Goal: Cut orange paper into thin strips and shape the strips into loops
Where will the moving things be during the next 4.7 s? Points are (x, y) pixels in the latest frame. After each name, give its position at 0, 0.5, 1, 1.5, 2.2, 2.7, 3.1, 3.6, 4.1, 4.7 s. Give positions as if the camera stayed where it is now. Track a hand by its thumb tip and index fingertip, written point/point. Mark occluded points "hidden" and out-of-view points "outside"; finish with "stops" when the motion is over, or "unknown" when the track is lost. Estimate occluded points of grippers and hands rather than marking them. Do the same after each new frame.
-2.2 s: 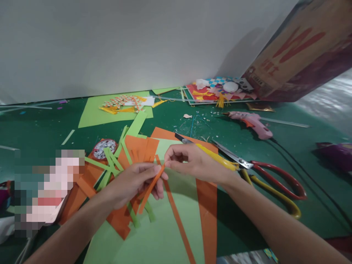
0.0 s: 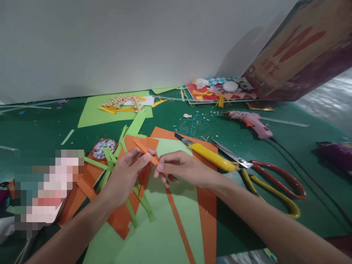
short folded orange paper strip: (150, 155) (147, 159) (147, 159) (148, 159) (139, 154) (135, 154) (137, 153) (140, 155) (144, 155) (146, 152)
left hand: (152, 152)/(153, 155) (155, 155)/(153, 164) (154, 156)/(147, 168) (154, 157)/(146, 170) (152, 156)/(146, 168) (152, 155)/(151, 164) (149, 153)/(147, 159) (136, 145)/(136, 153) (130, 141)/(130, 153) (142, 144)/(143, 142)
right hand: (153, 166)/(157, 178) (157, 160)/(168, 174) (157, 162)/(164, 173) (156, 164)/(157, 163) (157, 162)/(157, 164) (159, 160)/(159, 169) (157, 164)/(164, 174) (158, 167)/(172, 175) (160, 168)/(175, 174) (161, 162)/(173, 170)

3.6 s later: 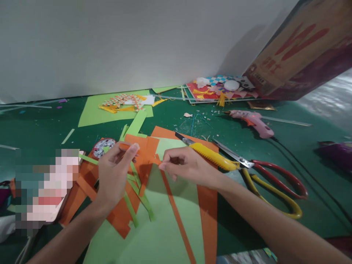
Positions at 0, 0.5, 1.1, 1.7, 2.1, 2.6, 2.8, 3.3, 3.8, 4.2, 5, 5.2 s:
short folded orange paper strip: (141, 154) (145, 155) (146, 151) (144, 152) (144, 153) (150, 160) (151, 161) (157, 166) (165, 181) (158, 175) (158, 171) (157, 170)
left hand: (136, 144)/(137, 152) (130, 140)/(130, 152) (143, 143)/(143, 141) (147, 148)/(145, 148) (146, 149)/(145, 152) (150, 153)/(153, 151) (148, 150)/(154, 149) (147, 148)/(158, 152) (158, 155)/(166, 162) (149, 150)/(157, 155) (153, 150)/(157, 155) (153, 153)/(157, 161)
right hand: (158, 166)/(172, 174) (161, 167)/(175, 173) (162, 161)/(174, 169) (162, 163)/(176, 168) (164, 163)/(175, 168) (156, 166)/(168, 174) (155, 166)/(169, 175) (154, 165)/(160, 178) (150, 174)/(157, 186) (149, 178)/(159, 192) (151, 173)/(156, 189) (151, 174)/(155, 191)

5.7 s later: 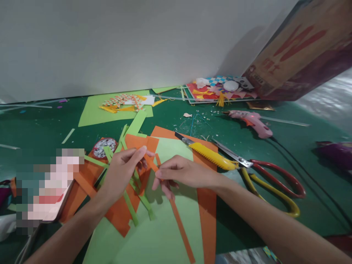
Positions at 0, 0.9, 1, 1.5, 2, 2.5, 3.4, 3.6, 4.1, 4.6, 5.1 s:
short folded orange paper strip: (155, 169) (154, 175) (153, 175) (153, 176) (152, 178) (152, 178) (156, 170) (160, 165) (165, 155) (164, 146) (155, 167)
left hand: (150, 150)/(154, 158) (162, 158)/(170, 173) (163, 159)/(168, 174) (166, 162)/(166, 175) (164, 162)/(163, 177) (162, 162)/(163, 176) (162, 162)/(163, 181) (161, 165)/(163, 181) (158, 162)/(163, 176) (154, 154)/(158, 160) (159, 155)/(165, 176)
right hand: (151, 174)/(157, 194) (158, 163)/(165, 167) (157, 164)/(163, 168) (159, 161)/(163, 166) (157, 165)/(161, 166) (158, 162)/(163, 167) (158, 164)/(169, 167) (159, 160)/(170, 165) (177, 139)/(188, 147) (180, 133)/(189, 141) (166, 146)/(172, 153)

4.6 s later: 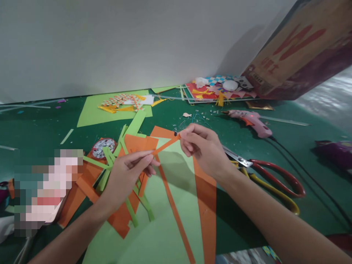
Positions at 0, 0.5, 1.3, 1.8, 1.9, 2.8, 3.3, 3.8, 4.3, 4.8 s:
short folded orange paper strip: (164, 147) (154, 167) (159, 159) (160, 159) (160, 160) (153, 172) (151, 172) (152, 173) (160, 163) (166, 151)
left hand: (154, 154)/(158, 160) (158, 155)/(165, 177) (159, 161)/(162, 180) (158, 162)/(159, 183) (159, 163)/(159, 185) (160, 159)/(154, 183) (155, 158)/(150, 182) (158, 160)/(158, 186) (158, 166)/(159, 184) (155, 163)/(157, 179)
right hand: (180, 133)/(189, 141) (166, 147)/(171, 153) (164, 149)/(168, 156) (155, 161)/(171, 167) (155, 162)/(172, 167) (156, 166)/(169, 171) (156, 166)/(165, 171) (155, 165)/(170, 171) (158, 161)/(174, 167) (171, 142)/(188, 151)

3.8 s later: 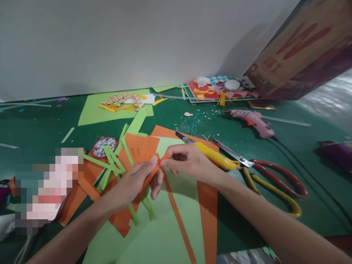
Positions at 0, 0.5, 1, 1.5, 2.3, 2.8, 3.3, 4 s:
short folded orange paper strip: (153, 172) (161, 163) (168, 150) (166, 150) (162, 158) stops
left hand: (160, 159)/(160, 185) (159, 165)/(160, 183) (156, 162)/(158, 179) (153, 152)/(162, 169) (156, 155)/(150, 180) (157, 156)/(149, 181) (158, 162)/(151, 186) (158, 165)/(151, 188)
right hand: (157, 164)/(171, 170) (160, 160)/(176, 166) (173, 141)/(189, 150) (172, 143)/(185, 149) (166, 149)/(176, 157) (166, 149)/(177, 156) (165, 151)/(177, 159) (157, 163)/(168, 168)

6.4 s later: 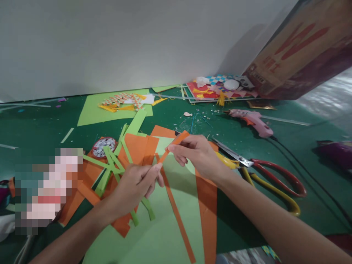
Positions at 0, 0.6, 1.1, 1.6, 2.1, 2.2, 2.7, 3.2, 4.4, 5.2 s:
short folded orange paper strip: (170, 149) (170, 148) (170, 148) (166, 151) (148, 156) stops
long orange paper strip: (175, 208) (175, 208) (175, 208) (175, 208) (175, 208) (175, 208) (175, 206) (174, 206) (167, 210) (159, 176)
left hand: (161, 164)/(154, 193) (159, 167)/(151, 195) (160, 167)/(155, 196) (108, 140)/(115, 148) (116, 143)/(120, 148) (116, 142)/(122, 147) (119, 141)/(124, 148) (123, 141)/(127, 149) (157, 160)/(155, 168) (134, 141)/(134, 149)
right hand: (164, 148)/(179, 159) (166, 146)/(181, 159) (166, 146)/(184, 160) (163, 146)/(178, 160) (165, 149)/(158, 144) (164, 152)/(159, 154) (159, 169)/(155, 154) (164, 164)/(162, 165) (159, 174)/(147, 138) (160, 176)/(145, 141)

